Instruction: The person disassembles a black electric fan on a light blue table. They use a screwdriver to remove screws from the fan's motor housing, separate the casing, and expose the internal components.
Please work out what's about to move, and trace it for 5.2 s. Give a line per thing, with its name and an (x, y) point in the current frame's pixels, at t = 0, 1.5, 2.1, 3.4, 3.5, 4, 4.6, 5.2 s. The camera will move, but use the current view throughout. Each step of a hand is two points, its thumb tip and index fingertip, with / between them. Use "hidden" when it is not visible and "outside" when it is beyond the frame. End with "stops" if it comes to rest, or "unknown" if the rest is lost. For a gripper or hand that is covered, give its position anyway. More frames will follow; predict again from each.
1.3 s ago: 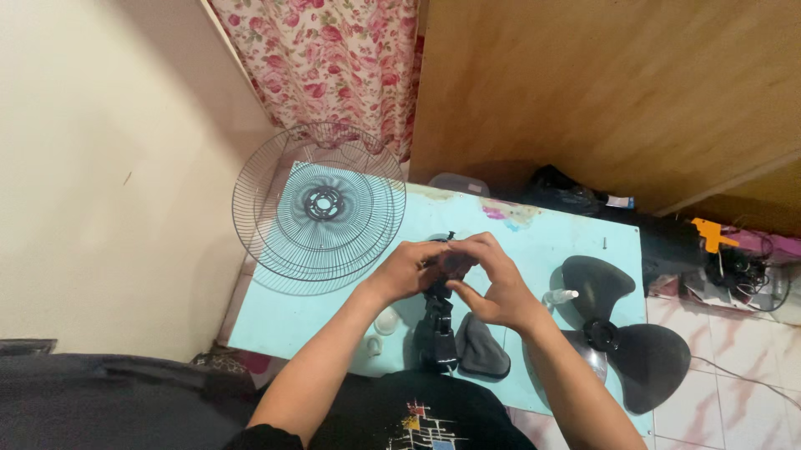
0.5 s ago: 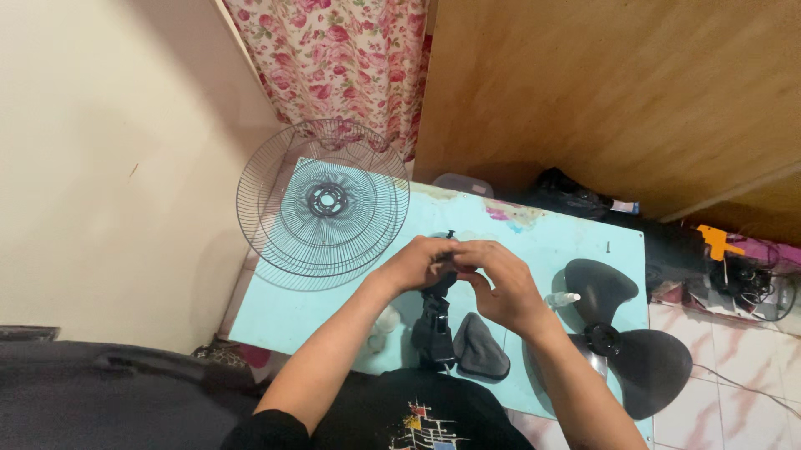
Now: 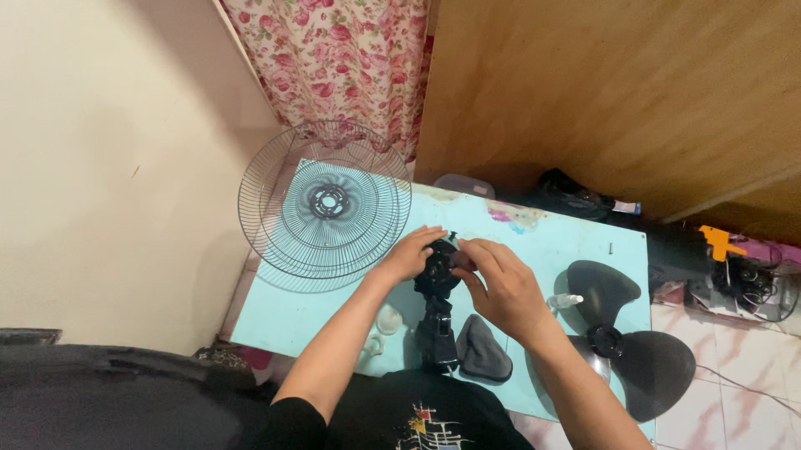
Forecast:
screwdriver with dark red handle: (459, 261) (453, 266) (458, 262) (458, 258) (465, 260) (500, 268) (477, 286) (506, 279)
left hand: (433, 250)/(449, 230) (439, 257)/(444, 250) (438, 256)/(445, 249) (436, 257)/(444, 250) (436, 256)/(443, 250) (432, 254)/(440, 250) (430, 254)/(430, 249) (431, 259)/(432, 248)
right hand: (459, 275)/(463, 247) (457, 290)/(454, 258) (459, 283)/(455, 260) (460, 285)/(454, 251) (453, 273)/(487, 241) (521, 279)/(528, 263) (473, 313)/(485, 306) (446, 280)/(450, 276)

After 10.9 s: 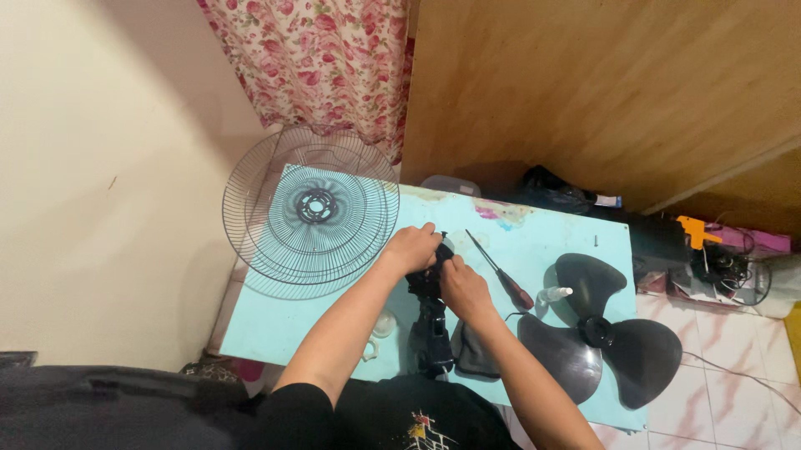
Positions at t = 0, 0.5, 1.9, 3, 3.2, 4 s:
right hand: (445, 278)/(450, 273) (445, 274)/(452, 272) (444, 272)/(449, 271) (443, 274)/(453, 271) (445, 282)/(444, 273) (468, 286)/(478, 286)

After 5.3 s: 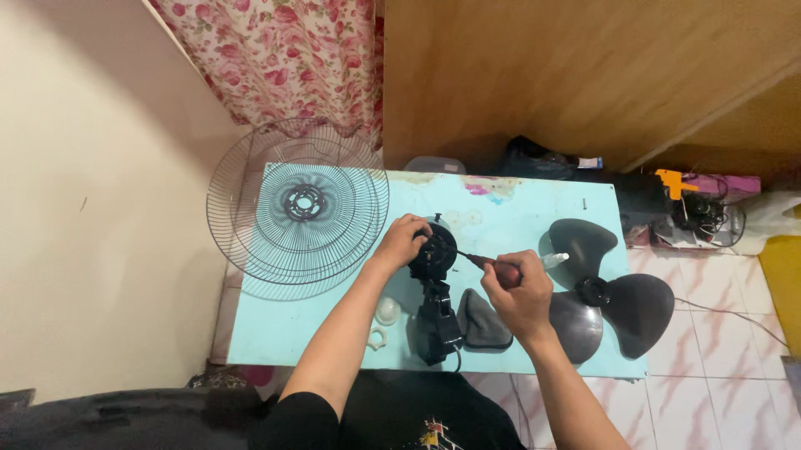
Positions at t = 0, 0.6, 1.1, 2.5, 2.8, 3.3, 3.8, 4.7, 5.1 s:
screwdriver with dark red handle: (486, 264) (455, 264) (457, 245) hidden hidden hidden hidden hidden (487, 274)
left hand: (424, 241)/(427, 235) (425, 241)/(428, 233) (425, 239)/(429, 233) (419, 238)/(416, 228) (424, 243)/(416, 229) (428, 242)/(414, 232) (419, 237)/(409, 235) (409, 254)/(414, 223) (411, 252)/(422, 229)
right hand: (488, 264)/(503, 259) (452, 277)/(464, 259) (465, 270)/(455, 254) (449, 246)/(456, 227) (440, 240)/(447, 239) (438, 243)/(447, 241) (440, 242)/(451, 240) (453, 248)/(460, 232) (493, 275)/(525, 265)

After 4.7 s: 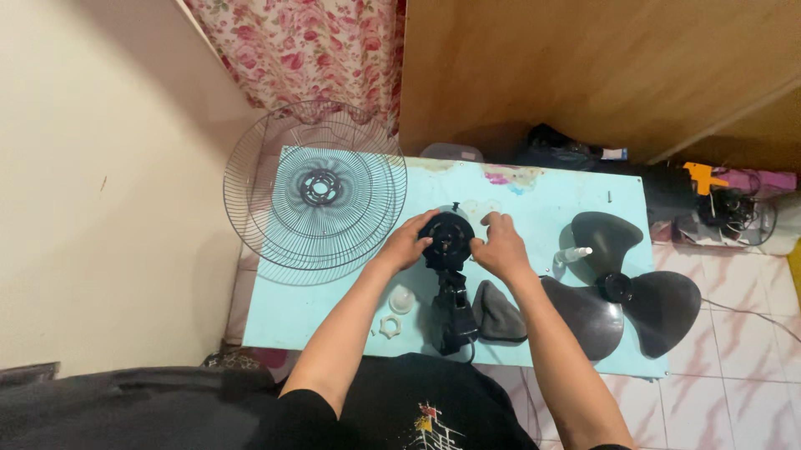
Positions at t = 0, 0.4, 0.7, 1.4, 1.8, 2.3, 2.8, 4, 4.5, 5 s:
screwdriver with dark red handle: hidden (513, 266) (492, 279) (490, 279) (481, 279) (460, 282) (454, 274) (472, 274) (464, 263) (469, 273)
left hand: (431, 242)/(437, 210) (432, 239)/(445, 217) (430, 239)/(443, 215) (429, 239)/(443, 216) (429, 240)/(444, 216) (438, 256)/(456, 225) stops
right hand: (477, 238)/(485, 222) (521, 268)/(556, 260) (495, 282)/(524, 278) (487, 282)/(514, 280) (480, 289)/(497, 282) (448, 296)/(462, 274) (457, 303)/(448, 269) (467, 288)/(469, 273) (476, 283)/(475, 269) (460, 283)/(471, 273)

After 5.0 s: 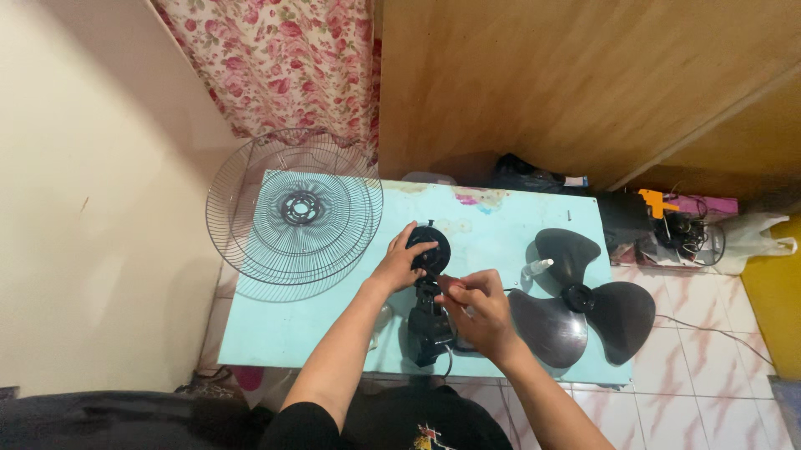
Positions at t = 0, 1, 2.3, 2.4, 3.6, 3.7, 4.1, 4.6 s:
left hand: (423, 276)/(435, 245) (423, 277)/(435, 246) (420, 278)/(435, 248) (419, 278)/(435, 248) (415, 270)/(435, 247) (414, 269)/(435, 246) (416, 271)/(435, 246) (413, 263)/(413, 240)
right hand: (441, 296)/(450, 284) (449, 304)/(441, 292) (452, 299)/(454, 280) (444, 298)/(453, 276) (461, 296)/(471, 278) (456, 293)/(469, 281) (463, 291)/(471, 272) (454, 288)/(476, 277)

